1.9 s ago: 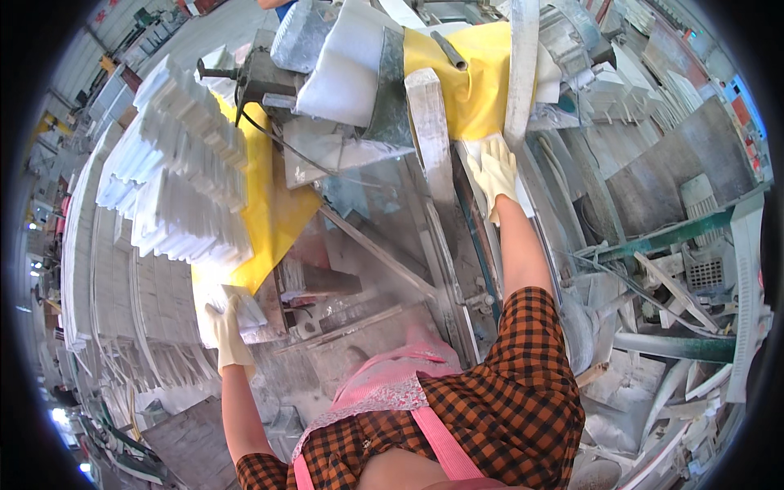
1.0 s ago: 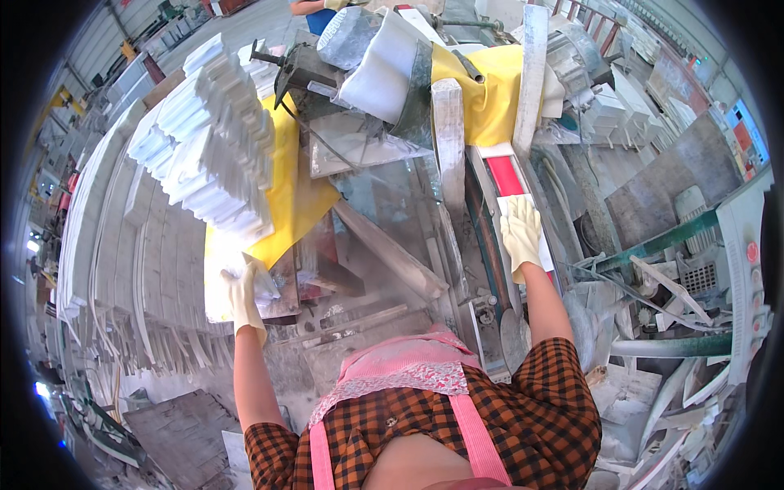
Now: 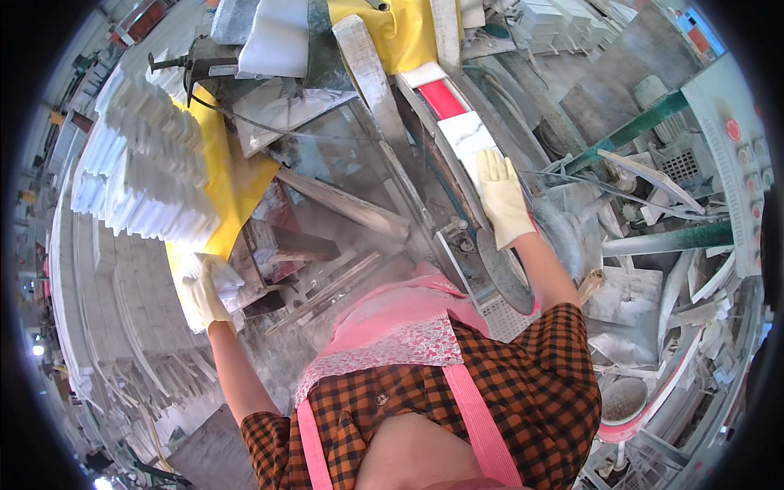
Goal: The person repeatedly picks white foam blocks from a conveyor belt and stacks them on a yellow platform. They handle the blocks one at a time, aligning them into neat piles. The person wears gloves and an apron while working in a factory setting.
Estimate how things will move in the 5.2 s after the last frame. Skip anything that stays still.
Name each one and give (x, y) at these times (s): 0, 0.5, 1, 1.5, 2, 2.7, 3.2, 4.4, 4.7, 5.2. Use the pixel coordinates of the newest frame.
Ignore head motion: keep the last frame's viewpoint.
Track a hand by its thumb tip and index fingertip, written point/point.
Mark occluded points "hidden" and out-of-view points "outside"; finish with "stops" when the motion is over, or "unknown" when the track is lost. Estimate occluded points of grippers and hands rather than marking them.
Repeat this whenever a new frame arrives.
white square tiles (small bunch): (481, 157) (473, 142) (473, 134) (261, 207) (216, 254) hidden hidden hidden hidden hidden
left hand: (207, 260)/(198, 266) (208, 259)/(199, 265) (224, 261)/(203, 263) (222, 257)/(197, 268) (229, 264)/(200, 256) (230, 272)/(186, 264) (243, 293)/(198, 309) (245, 293)/(190, 287) (234, 285)/(184, 282) (239, 296)/(231, 285)
right hand: (490, 182)/(482, 152) (473, 160)/(467, 127) (473, 143)/(465, 112) (262, 199)/(262, 200) (215, 271)/(208, 246) (234, 310)/(228, 276) (200, 229)/(205, 246) (224, 254)/(201, 257) (205, 260)/(202, 258) (214, 243)/(215, 238)

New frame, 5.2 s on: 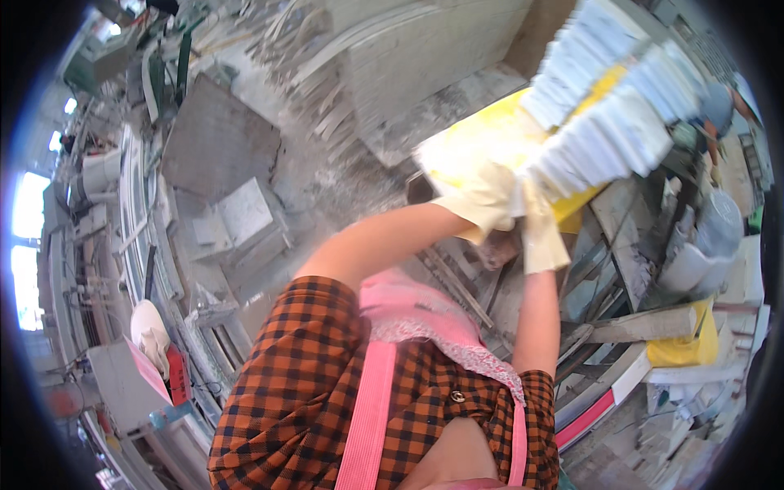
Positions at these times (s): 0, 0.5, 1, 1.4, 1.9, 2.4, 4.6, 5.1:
short stack of white square tiles: (505, 194) (497, 187) (437, 69) (439, 3) outside (435, 7) outside outside
left hand: (483, 233)/(493, 221) (502, 207)/(493, 193) (435, 76)/(429, 59) (424, 7)/outside (424, 1)/outside (419, 3)/outside (389, 48)/(396, 33) (390, 48)/(396, 34)
right hand: (525, 185)/(521, 176) (561, 203)/(562, 196) (501, 168)/(518, 159) (491, 181)/(518, 175) (494, 189)/(522, 183) (503, 178)/(526, 176) (473, 3)/(478, 11) (453, 17)/(452, 20)

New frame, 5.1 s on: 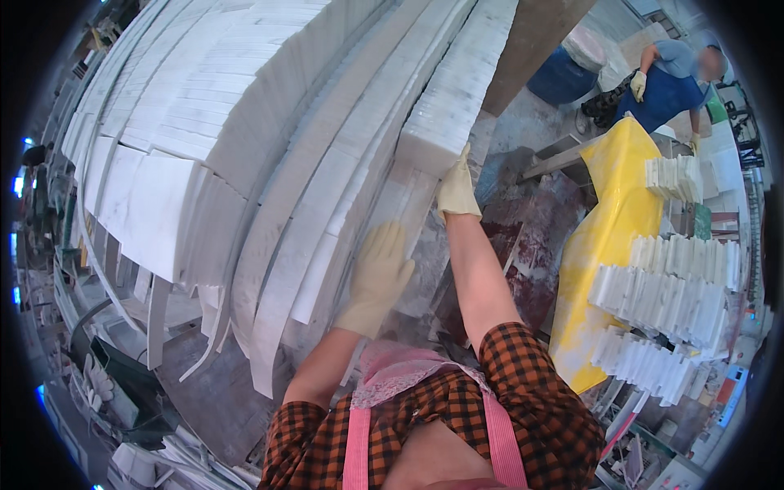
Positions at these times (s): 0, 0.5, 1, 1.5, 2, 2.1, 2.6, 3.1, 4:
left hand: (408, 263)/(400, 228) (405, 257)/(397, 225) (407, 257)/(400, 224) (389, 238)/(380, 210) (573, 386)/(585, 378) (578, 391)/(592, 382) (576, 384)/(587, 366) (572, 380)/(583, 368) (588, 372)/(584, 370)
right hand: (460, 144)/(446, 133) (416, 138)/(424, 104) (413, 130)/(417, 99) (536, 352)/(529, 341) (591, 421)/(587, 411) (590, 426)/(586, 416) (593, 430)/(591, 420) (609, 404)/(607, 395) (618, 405)/(626, 407)

